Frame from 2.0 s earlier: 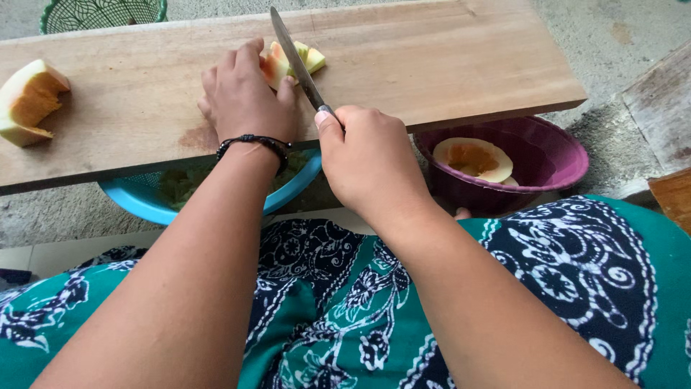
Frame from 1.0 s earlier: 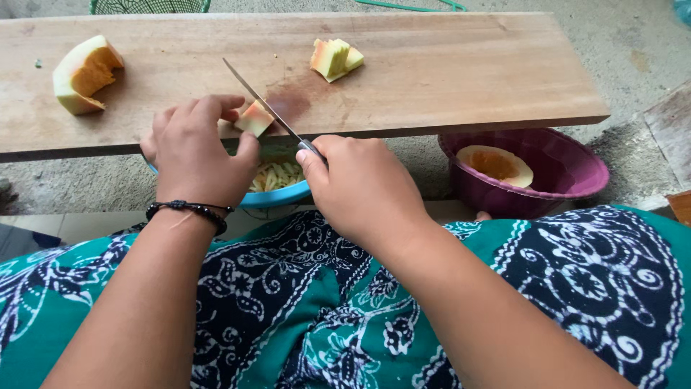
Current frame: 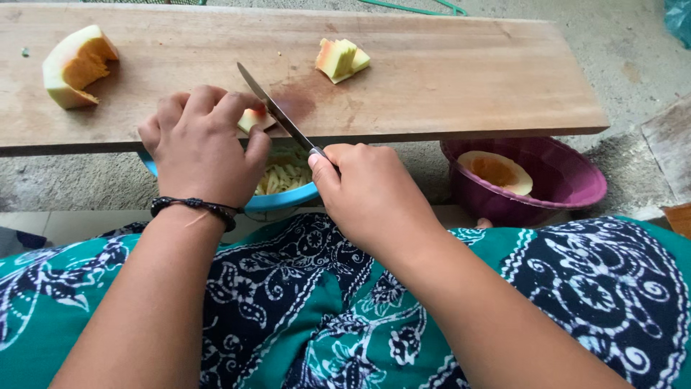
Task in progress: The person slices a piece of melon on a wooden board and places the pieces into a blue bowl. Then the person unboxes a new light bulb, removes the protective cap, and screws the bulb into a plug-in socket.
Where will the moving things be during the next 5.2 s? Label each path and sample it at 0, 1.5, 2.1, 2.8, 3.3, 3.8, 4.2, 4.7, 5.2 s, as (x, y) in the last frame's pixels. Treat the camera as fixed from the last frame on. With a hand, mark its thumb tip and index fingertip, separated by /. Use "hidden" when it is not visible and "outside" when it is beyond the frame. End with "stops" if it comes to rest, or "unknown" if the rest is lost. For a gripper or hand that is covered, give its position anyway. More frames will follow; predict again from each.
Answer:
knife with wooden handle: (286, 122) (278, 123) (273, 124) (266, 125) (278, 123) (274, 127) (273, 127) (269, 119) (267, 125)
left hand: (257, 133)/(254, 110) (257, 135)/(253, 117) (257, 132)/(251, 112) (257, 134)/(250, 98) (254, 140)/(226, 64) (252, 132)/(251, 115) (251, 134)/(252, 115) (253, 134)/(252, 117) (252, 137)/(248, 120)
right hand: (312, 155)/(327, 181) (303, 158)/(319, 174) (301, 163)/(320, 181) (292, 169)/(304, 158) (299, 156)/(305, 153) (297, 161)/(312, 176) (296, 165)/(312, 180) (293, 156)/(307, 169) (288, 163)/(305, 177)

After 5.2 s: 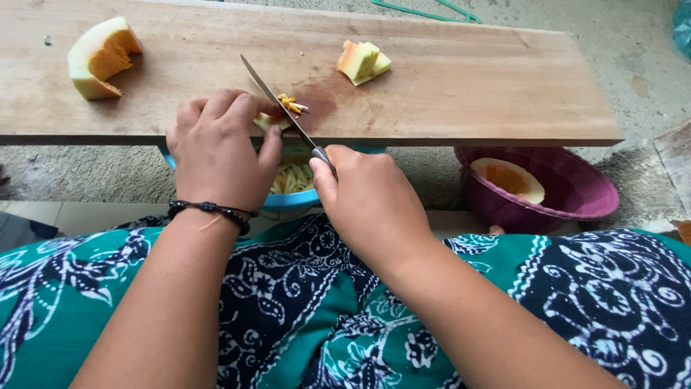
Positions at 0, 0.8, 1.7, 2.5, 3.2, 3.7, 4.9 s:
knife with wooden handle: (293, 121) (292, 125) (292, 127) (289, 125) (285, 124) (277, 117) (277, 125)
left hand: (273, 133)/(270, 116) (273, 131)/(268, 115) (274, 133)/(266, 115) (270, 133)/(262, 114) (263, 135)/(259, 117) (264, 132)/(260, 118) (261, 130)/(255, 125)
right hand: (312, 159)/(327, 175) (313, 162)/(326, 177) (312, 169)/(328, 179) (311, 170)/(327, 177) (307, 164)/(321, 176) (299, 161)/(317, 170) (300, 167)/(316, 176)

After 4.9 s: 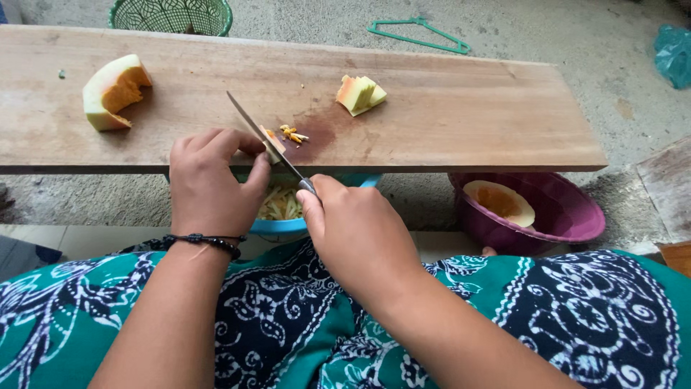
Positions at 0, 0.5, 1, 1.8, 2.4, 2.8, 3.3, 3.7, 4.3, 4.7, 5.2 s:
knife with wooden handle: (279, 155) (277, 157) (276, 152) (271, 156) (275, 159) (285, 150) (284, 163) (283, 158) (300, 140) (296, 154) (291, 158)
small melon slice: (272, 145) (269, 148) (268, 140) (264, 138) (266, 140) (275, 138) (271, 142) (276, 136) (299, 124) (300, 139) (299, 134)
left hand: (262, 157)/(257, 153) (258, 155)/(251, 147) (257, 155)/(249, 144) (258, 156)/(249, 148) (255, 155)/(249, 145) (258, 152)/(251, 148) (257, 151)/(252, 146) (257, 153)/(253, 147) (300, 150)/(274, 96) (310, 153)/(297, 110) (318, 158)/(318, 121)
right hand: (301, 195)/(315, 202) (297, 201)/(319, 212) (296, 189)/(311, 196) (293, 193)/(308, 202) (294, 201)/(314, 213) (306, 181)/(317, 203) (304, 200)/(317, 214) (303, 188)/(314, 210) (319, 173)/(324, 214) (318, 187)/(315, 192) (320, 195)/(329, 190)

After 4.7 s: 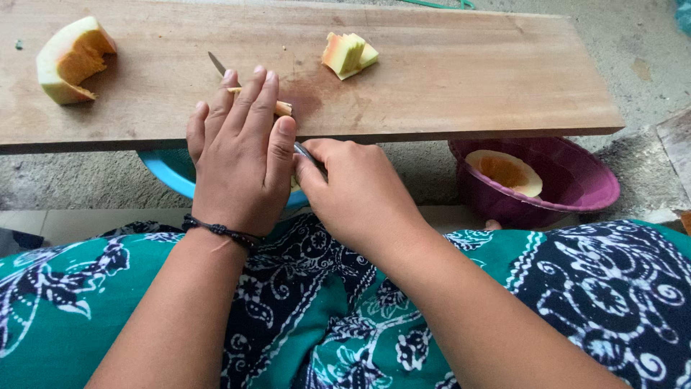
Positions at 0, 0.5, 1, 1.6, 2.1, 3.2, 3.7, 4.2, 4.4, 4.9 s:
knife with wooden handle: (272, 123) (266, 127) (277, 102) (263, 122) (289, 104) (281, 132) (334, 96) (414, 22) (427, 29) (425, 45)
small melon slice: (275, 106) (274, 100) (277, 93) (277, 102) (261, 106) (271, 168) hidden hidden hidden hidden
left hand: (286, 121)/(272, 74) (295, 126)/(295, 85) (285, 123)/(266, 79) (282, 119)/(251, 62) (204, 124)/(159, 63) (209, 130)/(163, 76) (296, 153)/(280, 89) (325, 101)/(315, 49) (337, 89)/(321, 36) (354, 79)/(344, 51)
right hand: (297, 158)/(297, 165) (300, 167)/(311, 161) (303, 156)/(309, 127) (298, 166)/(302, 144) (330, 138)/(335, 141) (327, 159)/(330, 153) (374, 155)/(370, 146) (429, 93)/(413, 98) (430, 95)/(417, 96) (438, 105)/(445, 71)

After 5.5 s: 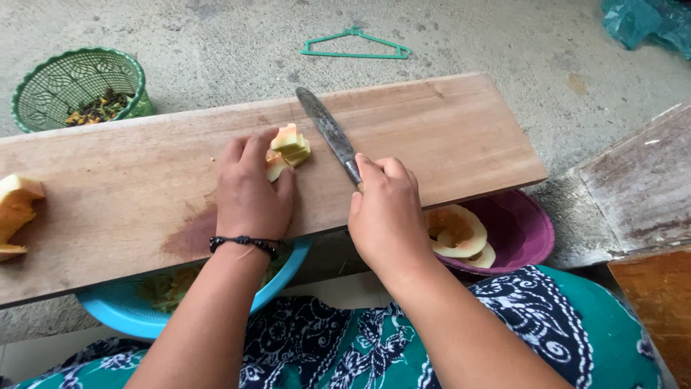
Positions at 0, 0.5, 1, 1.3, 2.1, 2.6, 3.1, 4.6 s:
knife with wooden handle: (338, 143) (332, 158) stops
stack of melon slices: (287, 149) (273, 142) stops
left hand: (285, 172)/(274, 133) (105, 252)/(75, 215) outside outside outside outside outside outside
right hand: (355, 194)/(358, 154) (190, 259)/(172, 208) outside outside outside outside outside outside

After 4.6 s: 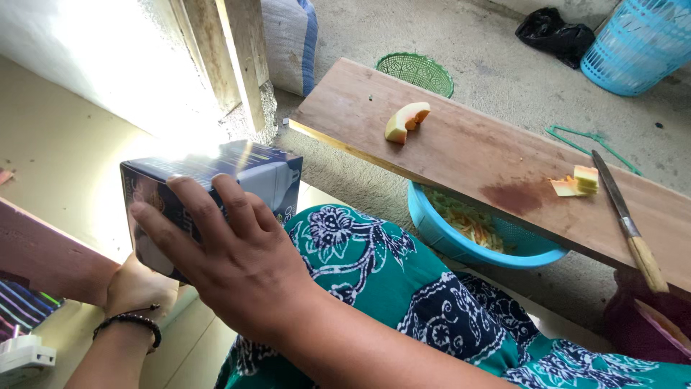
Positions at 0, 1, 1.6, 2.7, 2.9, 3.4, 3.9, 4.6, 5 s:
blue light bulb box: (211, 205) (149, 190) (175, 179) (258, 172) (255, 173) (284, 184) stops
white light bulb with plug-in socket: hidden hidden hidden (181, 238) (173, 224) (232, 156) (522, 159) (659, 229) (612, 243)
left hand: (163, 243)/(141, 222) (173, 235)/(200, 209) (174, 242)/(178, 213) (192, 269)/(161, 265) (186, 258)/(150, 256) (243, 212)/(196, 192) (469, 199)/(451, 156) (586, 219)/(555, 171) (575, 250)/(544, 192)
right hand: (199, 257)/(138, 210) (161, 265)/(89, 266) (185, 261)/(116, 244) (247, 215)/(279, 139) (247, 220)/(277, 142) (277, 216)/(329, 142) (577, 170)/(579, 136) outside/(664, 226) outside/(608, 248)

